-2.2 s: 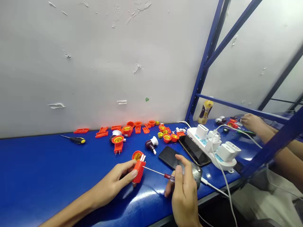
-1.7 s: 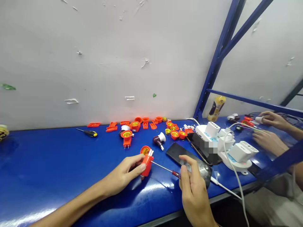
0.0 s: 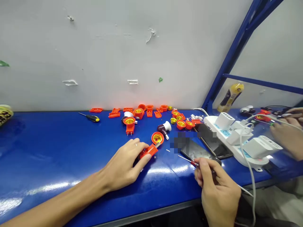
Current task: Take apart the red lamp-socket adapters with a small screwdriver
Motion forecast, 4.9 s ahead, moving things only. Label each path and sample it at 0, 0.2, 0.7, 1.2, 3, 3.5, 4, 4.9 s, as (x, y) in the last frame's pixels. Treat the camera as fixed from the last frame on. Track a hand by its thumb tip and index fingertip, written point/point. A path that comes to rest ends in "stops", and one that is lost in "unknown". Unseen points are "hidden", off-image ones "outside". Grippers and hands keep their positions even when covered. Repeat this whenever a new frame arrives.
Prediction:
small screwdriver with red and clear handle: (195, 164) (193, 164) (203, 174) (175, 177) hidden (163, 172) (177, 170) (162, 178)
red adapter housing base: (148, 154) (148, 153) (157, 177) (157, 178) (153, 182) (149, 182) (153, 179) (151, 180)
red adapter cover with holes: (150, 151) (149, 150) (156, 174) (155, 176) (153, 180) (147, 179) (151, 175) (139, 157)
left hand: (150, 154)/(151, 154) (150, 153)/(149, 153) (158, 183)/(153, 175) (156, 185)/(148, 180) (154, 185)/(145, 184) (146, 187)/(142, 185) (154, 184)/(140, 178) (139, 160)/(136, 157)
right hand: (200, 158)/(195, 163) (196, 160)/(195, 163) (217, 166)/(206, 170) (186, 170)/(181, 175) unknown

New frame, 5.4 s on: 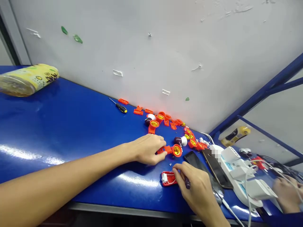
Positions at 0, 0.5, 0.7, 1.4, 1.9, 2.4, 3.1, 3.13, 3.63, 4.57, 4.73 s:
small screwdriver with red and clear handle: (183, 177) (183, 156) (183, 156) (186, 156) (212, 178) (207, 181) (194, 185) (195, 185) (202, 182) (195, 194) (196, 193)
red adapter housing base: (169, 178) (170, 178) (170, 178) (170, 178) (170, 178) (172, 175) (169, 177) (169, 177) (166, 170) (170, 181) (170, 181)
red adapter cover with holes: (165, 150) (171, 144) (170, 145) (174, 149) (161, 147) (158, 146) stops
white switch with wire and prong: (165, 178) (165, 177) (165, 177) (165, 177) (165, 177) (167, 173) (163, 174) (163, 174) (161, 166) (164, 174) (164, 174)
metal plug prong with white collar: hidden hidden hidden hidden (181, 173) (183, 171) (179, 172) (180, 173) (181, 165) stops
left hand: (165, 154)/(161, 155) (175, 143)/(174, 152) (176, 141)/(174, 152) (179, 143)/(170, 149) (156, 145)/(157, 150) (174, 173)/(170, 164) (169, 179)/(169, 180) (169, 179)/(169, 180) (165, 176)/(169, 168) (164, 183)/(170, 178) (164, 185)/(170, 179)
right hand: (176, 168)/(173, 170) (176, 148)/(174, 149) (175, 148)/(173, 149) (174, 149)/(177, 146) (203, 164)/(194, 157) (208, 175)/(200, 169) (184, 175)/(182, 181) (185, 175)/(183, 181) (196, 171)/(191, 163) (189, 185)/(182, 197) (187, 185)/(183, 185)

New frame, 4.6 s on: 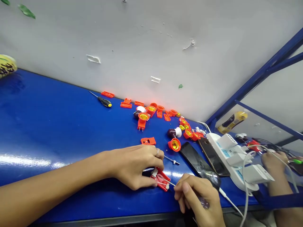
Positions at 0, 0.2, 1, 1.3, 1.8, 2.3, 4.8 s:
small screwdriver with red and clear handle: (188, 192) (190, 190) (185, 195) (182, 196) (180, 192) (178, 190) hidden
white switch with wire and prong: (155, 173) (155, 173) (155, 173) (155, 172) (156, 172) (154, 172) (150, 153)
right hand: (182, 184)/(175, 197) (180, 183)/(176, 182) (176, 195)/(189, 207) (178, 197)/(175, 191) (179, 187)/(174, 190) (175, 193)/(174, 192) unknown

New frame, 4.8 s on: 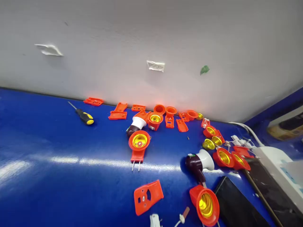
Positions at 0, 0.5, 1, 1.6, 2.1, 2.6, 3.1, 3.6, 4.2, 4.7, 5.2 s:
white switch with wire and prong: (155, 221) (155, 221) (155, 221) outside outside outside outside outside outside outside outside

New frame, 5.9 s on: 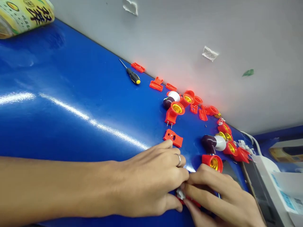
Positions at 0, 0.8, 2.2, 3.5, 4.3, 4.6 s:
red adapter housing base: (188, 199) (190, 188) (190, 188) (190, 188) (184, 189) (185, 191)
red adapter cover with holes: (173, 138) (173, 138) (175, 147) (182, 155) (181, 148) (181, 148)
white switch with wire and prong: (180, 193) (191, 190) (178, 183) (172, 178) (183, 194) (184, 197)
left hand: (183, 208)/(176, 191) (188, 153)/(192, 149) (176, 141)/(173, 149) (180, 151)/(175, 160) (181, 188)/(182, 191) (180, 192)/(179, 192)
right hand: (189, 190)/(183, 194) (232, 172)/(219, 169) (212, 196)/(218, 205) (207, 193)/(206, 202) (205, 194)/(204, 205) (203, 196)/(202, 209)

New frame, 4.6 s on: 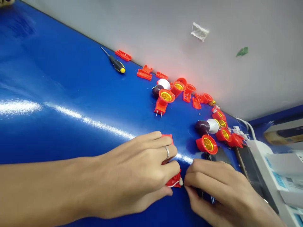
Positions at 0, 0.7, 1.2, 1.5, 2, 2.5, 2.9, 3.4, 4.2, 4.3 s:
metal plug prong with white collar: (203, 185) (203, 185) (203, 185) (203, 189) (208, 155) (188, 170) (185, 170) (183, 170) stops
left hand: (169, 181)/(167, 181) (173, 185)/(171, 175) (173, 183)/(174, 173) (171, 186)/(173, 174) (173, 186)/(174, 175) (172, 182)/(177, 164) (171, 183)/(180, 163) (173, 186)/(178, 169) (174, 188)/(177, 170) (174, 187)/(175, 172)
right hand: (192, 183)/(191, 196) (199, 179)/(191, 179) (211, 184)/(206, 186) (205, 202)/(202, 196) (219, 157)/(211, 157) (197, 168)/(189, 166) (193, 168)/(182, 172) (192, 171)/(184, 179) stops

